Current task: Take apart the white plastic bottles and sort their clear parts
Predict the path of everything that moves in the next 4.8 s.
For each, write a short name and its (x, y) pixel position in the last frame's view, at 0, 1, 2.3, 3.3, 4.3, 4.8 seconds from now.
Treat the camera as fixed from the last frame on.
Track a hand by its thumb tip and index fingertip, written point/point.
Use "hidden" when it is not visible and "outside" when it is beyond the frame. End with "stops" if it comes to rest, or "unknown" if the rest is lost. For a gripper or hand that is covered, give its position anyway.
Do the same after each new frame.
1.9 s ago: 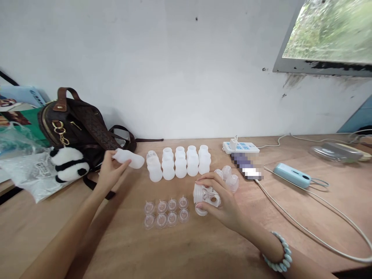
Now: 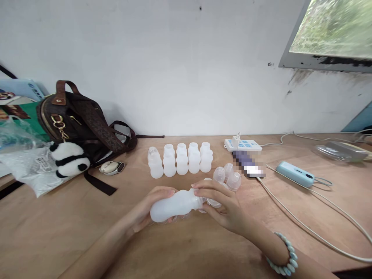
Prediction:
white plastic bottle: (173, 205) (179, 207) (174, 192) (155, 170) stops
clear collar with teat: (198, 199) (201, 202) (197, 186) (148, 160) (156, 160) (156, 160)
clear dome cap: hidden hidden (209, 184) (146, 156) (155, 156) (155, 156)
left hand: (178, 190)/(185, 200) (182, 208)/(185, 196) (176, 192)/(173, 186) (162, 176)/(159, 165) (155, 180)/(151, 187) (151, 205)/(155, 201)
right hand: (203, 203)/(193, 195) (197, 209)/(200, 198) (211, 190)/(210, 177) (212, 179)/(215, 166) (206, 183)/(204, 185) (208, 186)/(208, 188)

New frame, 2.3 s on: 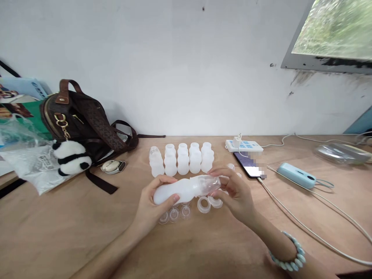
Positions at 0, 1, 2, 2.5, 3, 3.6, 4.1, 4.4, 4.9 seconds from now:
white plastic bottle: (176, 191) (157, 169) stops
clear collar with teat: (199, 185) (150, 159) (157, 159) stops
clear dome cap: (211, 184) (148, 155) (157, 155) stops
clear silicone teat: (151, 203) (151, 203) (151, 203) (151, 200) (183, 189) (191, 194) (193, 195) stops
clear screw collar: hidden hidden (214, 188) (212, 186) (205, 187) (194, 195) stops
left hand: (178, 192)/(174, 185) (164, 176)/(161, 165) (156, 180)/(152, 186) (152, 205)/(156, 200) (190, 196)/(185, 188) (192, 196)/(191, 188) (195, 202)/(189, 188) (192, 195)/(190, 188) (192, 194)/(189, 188)
right hand: (212, 190)/(212, 177) (213, 179)/(216, 166) (208, 183)/(205, 185) (209, 186)/(209, 188) (207, 196)/(210, 182) (196, 203)/(198, 190) (194, 203)/(195, 191) (195, 206)/(197, 192) (197, 204)/(196, 194)

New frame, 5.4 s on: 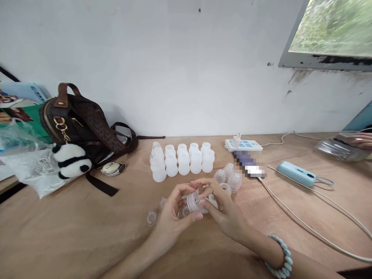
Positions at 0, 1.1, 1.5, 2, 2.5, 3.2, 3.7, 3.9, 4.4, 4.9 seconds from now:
white plastic bottle: (171, 165) (171, 165) (171, 157) (173, 168) (175, 205) (187, 211) (189, 210) (189, 210) (190, 212) (187, 199)
clear silicone teat: (195, 201) (199, 204) (206, 194) (208, 191) (209, 187) (205, 204) (206, 205) (207, 204) (206, 205) (213, 195)
clear screw collar: (192, 202) (195, 204) (202, 193) (204, 190) (204, 187) (199, 207) (200, 207) (200, 206) (200, 208) (204, 196)
left hand: (203, 212)/(194, 193) (197, 211)/(191, 196) (172, 166)/(177, 158) (173, 170)/(173, 170) (189, 195)/(181, 177) (201, 228)/(193, 197) (200, 224)/(194, 200) (200, 225)/(194, 200) (199, 223)/(194, 204) (189, 213)/(187, 191)
right hand: (201, 199)/(200, 203) (196, 220)/(193, 193) (202, 202)/(203, 184) (203, 200)/(204, 181) (203, 198)/(204, 179) (193, 210)/(203, 205) (200, 202)/(198, 191) (201, 216)/(198, 195) (197, 209)/(204, 208) (202, 207)/(202, 191)

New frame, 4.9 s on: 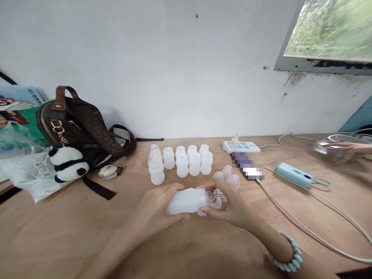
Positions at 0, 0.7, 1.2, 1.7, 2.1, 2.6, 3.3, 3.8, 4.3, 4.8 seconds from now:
white plastic bottle: (185, 201) (185, 193) (179, 188) (184, 193) (184, 192) (170, 180) (171, 178) (169, 169) stops
clear silicone teat: (211, 198) (209, 188) (202, 179) (208, 182) (208, 179) (167, 165) (169, 165) (168, 158) stops
clear screw collar: (202, 198) (201, 189) (195, 181) (200, 186) (200, 183) (168, 169) (169, 170) (168, 162) stops
clear dome cap: hidden (221, 177) (221, 162) (208, 183) (206, 180) (167, 163) (169, 163) (168, 156) stops
clear silicone teat: (163, 207) (163, 207) (163, 207) (163, 207) (163, 207) (163, 207) (163, 207) (163, 207) (163, 207) (165, 191)
clear screw collar: (202, 209) (202, 209) (202, 209) (202, 209) (202, 209) (202, 209) (202, 209) (202, 209) (202, 208) (199, 192)
left hand: (188, 216)/(186, 194) (182, 195)/(181, 184) (173, 193)/(176, 183) (179, 199)/(181, 187) (190, 199)/(187, 188) (175, 185)/(174, 169) (160, 195)/(174, 197) (169, 192)/(175, 180) (154, 205)/(165, 202) (166, 194)/(169, 192)
right hand: (200, 210)/(200, 194) (217, 175)/(213, 173) (228, 164)/(228, 155) (212, 185)/(208, 176) (209, 184)/(206, 170) (203, 189)/(202, 177) (203, 191)/(202, 181) (203, 190)/(202, 180) (200, 213)/(203, 208) (203, 197)/(203, 199)

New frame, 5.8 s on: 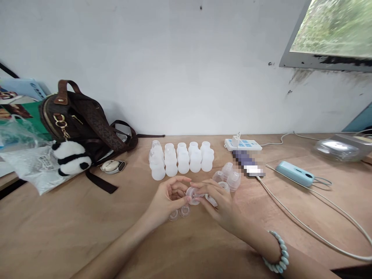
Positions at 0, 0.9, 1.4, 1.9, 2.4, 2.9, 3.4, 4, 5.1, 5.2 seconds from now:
white plastic bottle: (169, 148) (169, 148) (169, 148) (169, 148) (169, 148) (169, 148) (171, 145) (193, 154) (180, 187) (179, 187)
clear silicone teat: (192, 195) (195, 197) (193, 201) (191, 206) (199, 202) (208, 195) (210, 193) (210, 189) (210, 184) (208, 185)
clear screw collar: (194, 196) (191, 198) (189, 202) (185, 202) (192, 200) (200, 193) (203, 192) (206, 187) (204, 183) (202, 185)
left hand: (195, 199)/(191, 183) (199, 206)/(192, 196) (198, 210)/(186, 201) (189, 214)/(181, 201) (199, 209)/(189, 199) (161, 138)/(170, 132) (171, 148)/(171, 143) (192, 156)/(187, 147) (178, 188)/(179, 181) (178, 184)/(180, 184)
right hand: (198, 198)/(194, 198) (203, 198)/(202, 203) (200, 204)/(201, 214) (202, 208)/(206, 220) (191, 216)/(193, 195) (198, 201)/(199, 187) (201, 199)/(201, 184) (207, 193)/(206, 179) (206, 187)/(199, 177) (206, 189)/(198, 180)

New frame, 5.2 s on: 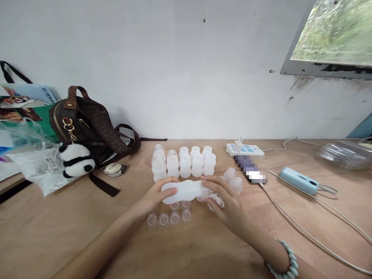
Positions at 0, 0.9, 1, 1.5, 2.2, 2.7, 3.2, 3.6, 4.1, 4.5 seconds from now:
white plastic bottle: (182, 192) (182, 189) (184, 191) (185, 196) (183, 192) (187, 200) (186, 201) (186, 201) (184, 199) (179, 190)
clear silicone teat: (210, 191) (211, 187) (211, 188) (213, 194) (211, 188) (213, 195) (214, 195) (212, 193) (211, 190) (209, 182)
clear dome cap: (230, 174) (230, 174) (230, 174) (230, 174) (230, 174) (230, 174) (230, 174) (230, 174) (230, 173) (227, 165)
left hand: (180, 189)/(181, 188) (183, 196)/(183, 184) (184, 199)/(184, 185) (187, 202)/(185, 188) (185, 197)/(183, 190) (188, 207)/(186, 192) (188, 210)/(186, 192) (186, 210)/(186, 192) (185, 205)/(183, 190) (180, 196)/(178, 184)
right hand: (208, 195)/(200, 185) (203, 194)/(204, 182) (204, 192)/(207, 190) (207, 190)/(207, 181) (204, 197)/(201, 182) (207, 188)/(205, 196) (204, 196)/(207, 195) (203, 192)/(206, 196) (230, 172)/(229, 167) (229, 167)/(228, 159)

